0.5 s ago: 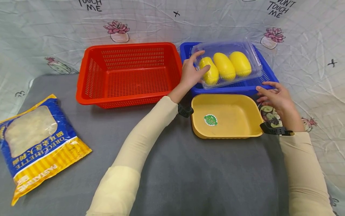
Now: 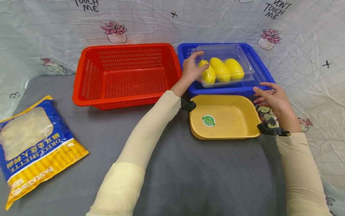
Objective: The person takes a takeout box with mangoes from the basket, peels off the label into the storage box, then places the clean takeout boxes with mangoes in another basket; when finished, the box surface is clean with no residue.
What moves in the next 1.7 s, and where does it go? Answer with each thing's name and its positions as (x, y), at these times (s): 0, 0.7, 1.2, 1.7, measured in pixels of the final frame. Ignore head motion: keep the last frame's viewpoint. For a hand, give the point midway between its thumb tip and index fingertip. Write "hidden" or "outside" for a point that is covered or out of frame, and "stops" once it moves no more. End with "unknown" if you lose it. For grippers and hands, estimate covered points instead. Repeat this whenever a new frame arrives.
left hand: (206, 58) (207, 61) (204, 64) (205, 70)

